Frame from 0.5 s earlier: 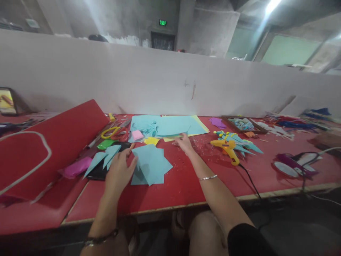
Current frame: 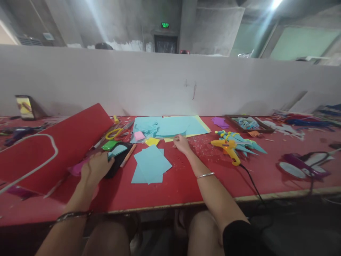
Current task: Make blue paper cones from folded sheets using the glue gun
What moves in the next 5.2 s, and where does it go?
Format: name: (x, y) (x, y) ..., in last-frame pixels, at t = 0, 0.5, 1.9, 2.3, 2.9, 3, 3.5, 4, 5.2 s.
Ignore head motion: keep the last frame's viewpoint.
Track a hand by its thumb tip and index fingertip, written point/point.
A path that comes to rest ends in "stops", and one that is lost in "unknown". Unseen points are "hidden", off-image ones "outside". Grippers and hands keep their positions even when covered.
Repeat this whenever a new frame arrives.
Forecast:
stack of blue paper squares: (151, 165) (151, 165) (151, 165) (151, 165) (158, 159) (158, 160) (157, 155) stops
blue paper sheet for folding: hidden hidden hidden hidden hidden (164, 158) (184, 168) (190, 165) (181, 174)
bunch of blue paper cones: (115, 151) (122, 147) (138, 160) stops
left hand: (114, 156)/(108, 159) (111, 153)/(112, 159) (103, 167)/(93, 154) (103, 163)/(94, 154) (154, 177)/(153, 162) (155, 179)/(152, 163) (156, 180)/(158, 170) (157, 179)/(159, 167) (166, 179)/(170, 163)
right hand: (175, 140)/(173, 139) (154, 157)/(153, 162) (160, 152)/(158, 155) (160, 151)/(158, 153) (162, 169)/(166, 150) (167, 165)/(169, 148) (196, 171)/(190, 167) (203, 181)/(195, 166) (199, 186)/(188, 187)

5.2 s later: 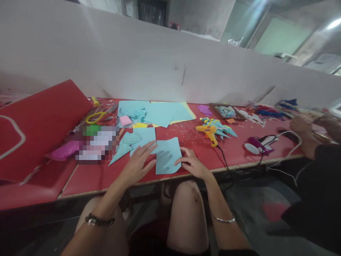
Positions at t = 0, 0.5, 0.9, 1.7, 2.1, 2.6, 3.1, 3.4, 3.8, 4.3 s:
left hand: (155, 160)/(158, 147) (161, 169)/(162, 152) (163, 166)/(161, 149) (161, 165)/(160, 147) (161, 165)/(160, 147) (161, 166)/(160, 148) (160, 167)/(159, 156) (161, 168)/(163, 158) (160, 170)/(162, 156) (159, 171)/(161, 154)
right hand: (183, 165)/(174, 166) (176, 162)/(175, 164) (162, 153)/(165, 156) (160, 151)/(163, 152) (161, 150)/(164, 152) (161, 150)/(163, 152) (160, 150)/(164, 151) (160, 150)/(164, 151) (160, 149)/(163, 151) (169, 165)/(162, 163)

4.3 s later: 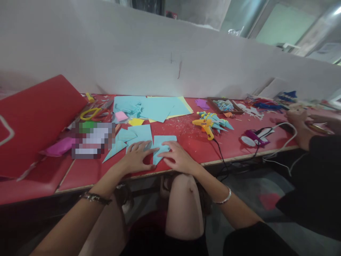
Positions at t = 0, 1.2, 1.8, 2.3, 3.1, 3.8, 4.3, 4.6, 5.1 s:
blue paper sheet for folding: (161, 147) (161, 148) (165, 159) (163, 161) (157, 167) (159, 158) (159, 158) (159, 156) (158, 155)
left hand: (155, 165)/(157, 149) (154, 168)/(156, 147) (163, 174)/(166, 157) (153, 174)/(157, 165) (143, 164)/(154, 161) (150, 170)/(155, 164) (150, 168)/(154, 165) (152, 165)/(150, 166) (150, 162)/(143, 166)
right hand: (165, 159)/(158, 157) (173, 154)/(167, 144) (165, 175)/(161, 165) (169, 185)/(157, 161) (162, 166)/(154, 159) (165, 166)/(160, 165) (165, 167)/(160, 165) (162, 164)/(163, 163) (161, 159)/(166, 160)

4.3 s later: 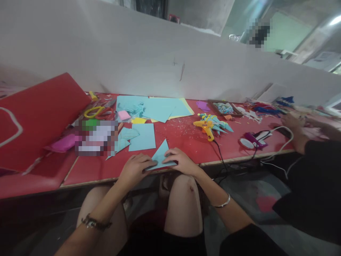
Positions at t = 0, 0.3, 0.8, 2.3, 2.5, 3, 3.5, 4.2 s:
left hand: (152, 166)/(156, 164) (154, 164)/(152, 165) (152, 161)/(145, 165) (131, 168)/(146, 166) (133, 168)/(146, 166) (132, 166)/(147, 166) (134, 162)/(143, 152) (158, 157)/(160, 148)
right hand: (167, 165)/(162, 164) (163, 162)/(165, 162) (163, 158)/(168, 159) (169, 165)/(159, 163) (179, 165)/(167, 161) (169, 160)/(163, 148) (171, 148)/(166, 150) (170, 142)/(165, 146)

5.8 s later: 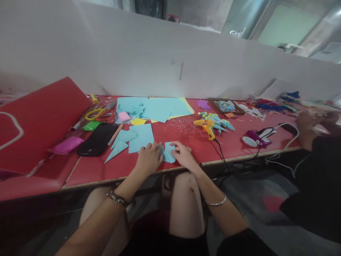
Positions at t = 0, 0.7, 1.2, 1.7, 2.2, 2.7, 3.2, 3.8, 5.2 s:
blue paper sheet for folding: (167, 153) (165, 155) (156, 152) (156, 152) (156, 152) (156, 152) (160, 154) (167, 164) (161, 156)
blue paper strip: (170, 151) (181, 153) (168, 141) (144, 123) (124, 103) (125, 102) (125, 105) stops
left hand: (162, 155)/(161, 145) (162, 154)/(161, 144) (159, 142)/(161, 147) (142, 123)/(137, 129) (134, 110)/(131, 109) (135, 112)/(135, 107) (148, 164)/(163, 162) (154, 169)/(167, 163) (151, 156)/(148, 161)
right hand: (173, 151)/(169, 146) (184, 154)/(178, 154) (170, 143)/(165, 142) (161, 160)/(165, 140) (163, 158)/(164, 144) (164, 158)/(163, 144) (169, 157)/(163, 159) (173, 161)/(167, 159) (169, 153)/(171, 157)

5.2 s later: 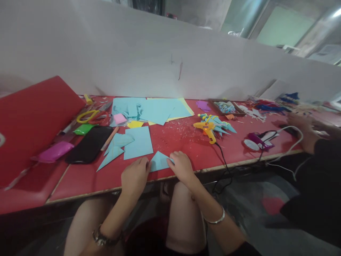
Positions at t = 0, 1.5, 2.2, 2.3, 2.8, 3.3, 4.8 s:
blue paper sheet for folding: (159, 162) (158, 161) (160, 160) (159, 161) (160, 162) (160, 162) (150, 113)
left hand: (149, 163)/(146, 168) (146, 172)/(155, 160) (140, 174)/(152, 158) (141, 174)/(152, 158) (142, 174)/(153, 158) (141, 175)/(153, 155) (145, 112)/(152, 110)
right hand: (168, 159)/(170, 162) (168, 157)/(170, 161) (152, 178)/(146, 173) (157, 178)/(153, 172) (178, 173)/(174, 166) (183, 170)/(180, 162) (156, 115)/(158, 117)

